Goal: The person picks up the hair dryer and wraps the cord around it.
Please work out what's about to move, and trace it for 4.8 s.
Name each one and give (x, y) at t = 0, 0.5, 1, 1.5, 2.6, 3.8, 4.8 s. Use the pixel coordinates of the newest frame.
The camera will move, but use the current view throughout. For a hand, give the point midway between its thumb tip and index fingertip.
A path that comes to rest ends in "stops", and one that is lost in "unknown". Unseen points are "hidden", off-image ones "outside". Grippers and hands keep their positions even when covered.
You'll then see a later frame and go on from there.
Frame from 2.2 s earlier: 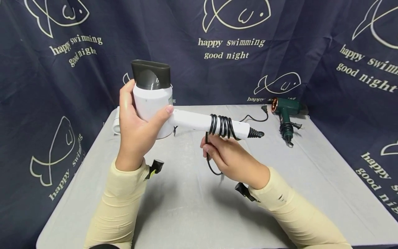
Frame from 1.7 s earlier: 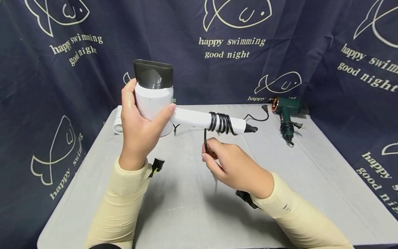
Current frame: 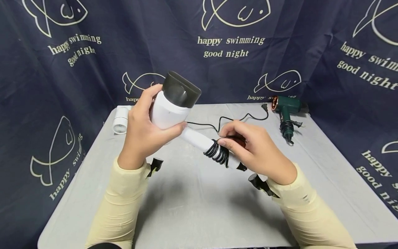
white hair dryer with black nozzle: (172, 115) (170, 116) (166, 113) (165, 111) (158, 104) (169, 112) (171, 116)
left hand: (178, 106) (178, 107) (171, 102) (170, 98) (161, 93) (175, 102) (178, 107)
right hand: (225, 141) (225, 143) (212, 140) (211, 149) (202, 153) (220, 142) (221, 139)

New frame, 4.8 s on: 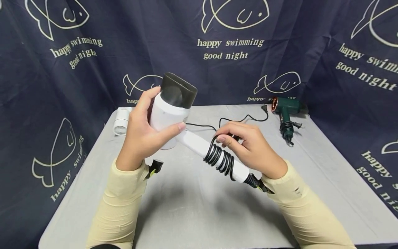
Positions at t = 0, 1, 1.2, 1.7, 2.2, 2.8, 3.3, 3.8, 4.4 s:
white hair dryer with black nozzle: (171, 117) (167, 110) (161, 106) (163, 105) (172, 110) (195, 109) (243, 103) (261, 102) (255, 107)
left hand: (178, 108) (172, 98) (167, 96) (170, 97) (176, 103) (179, 97) (194, 120) (145, 115) (124, 122)
right hand: (220, 140) (208, 145) (201, 155) (202, 146) (213, 137) (218, 132) (255, 124) (271, 118) (263, 122)

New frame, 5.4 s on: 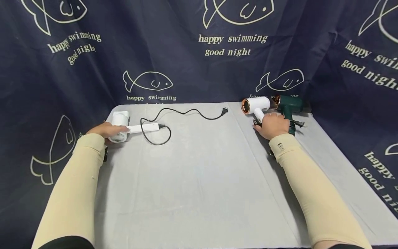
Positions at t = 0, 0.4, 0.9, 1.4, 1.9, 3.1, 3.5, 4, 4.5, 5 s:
white hair dryer with white nozzle: (121, 126) (121, 127) (123, 115) (149, 111) (162, 114) (161, 117) (146, 112) (137, 104) (132, 101) (133, 103)
left hand: (125, 131) (122, 129) (130, 118) (151, 114) (164, 115) (165, 116) (156, 106) (147, 97) (141, 93) (143, 93)
right hand: (266, 123) (268, 125) (256, 120) (217, 133) (205, 156) (226, 126) (215, 135) (214, 143) (214, 148) (216, 149)

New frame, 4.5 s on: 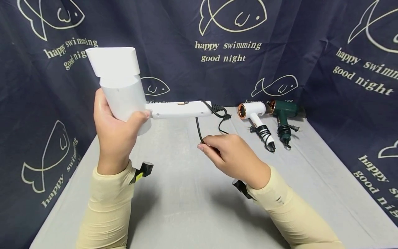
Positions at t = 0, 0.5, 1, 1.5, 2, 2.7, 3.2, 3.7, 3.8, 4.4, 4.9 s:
white hair dryer with white nozzle: (127, 102) (129, 103) (141, 105) (150, 110) (153, 115) (148, 117) (145, 115) (141, 111) (141, 110) (143, 107) (147, 107)
left hand: (138, 97) (139, 97) (148, 99) (157, 106) (160, 112) (157, 112) (155, 111) (152, 105) (152, 104) (153, 102) (155, 101)
right hand: (210, 152) (212, 152) (220, 140) (226, 133) (227, 132) (221, 134) (216, 138) (219, 146) (217, 146) (209, 142) (214, 144)

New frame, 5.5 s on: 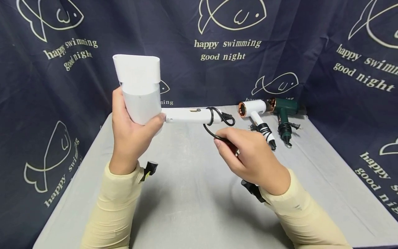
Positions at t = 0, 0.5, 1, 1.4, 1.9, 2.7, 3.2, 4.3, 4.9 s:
white hair dryer with white nozzle: (144, 106) (153, 111) (160, 118) (160, 120) (156, 119) (149, 113) (146, 109) (143, 107) (150, 112)
left hand: (152, 99) (160, 106) (167, 112) (169, 116) (165, 113) (158, 105) (155, 101) (152, 99) (157, 102)
right hand: (221, 143) (229, 136) (227, 134) (231, 136) (230, 133) (224, 138) (212, 135) (217, 152) (221, 142)

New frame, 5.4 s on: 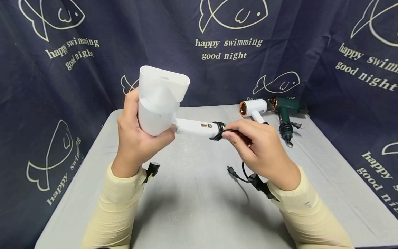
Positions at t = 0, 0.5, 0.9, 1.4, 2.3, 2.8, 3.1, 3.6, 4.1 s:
white hair dryer with white nozzle: (157, 118) (157, 122) (156, 123) (151, 118) (147, 111) (147, 108) (143, 105) (143, 104) (147, 109)
left hand: (164, 107) (166, 112) (166, 115) (162, 112) (157, 104) (155, 101) (152, 99) (152, 99) (156, 99)
right hand: (227, 135) (229, 135) (231, 136) (227, 136) (216, 141) (210, 141) (205, 143) (203, 145) (206, 150)

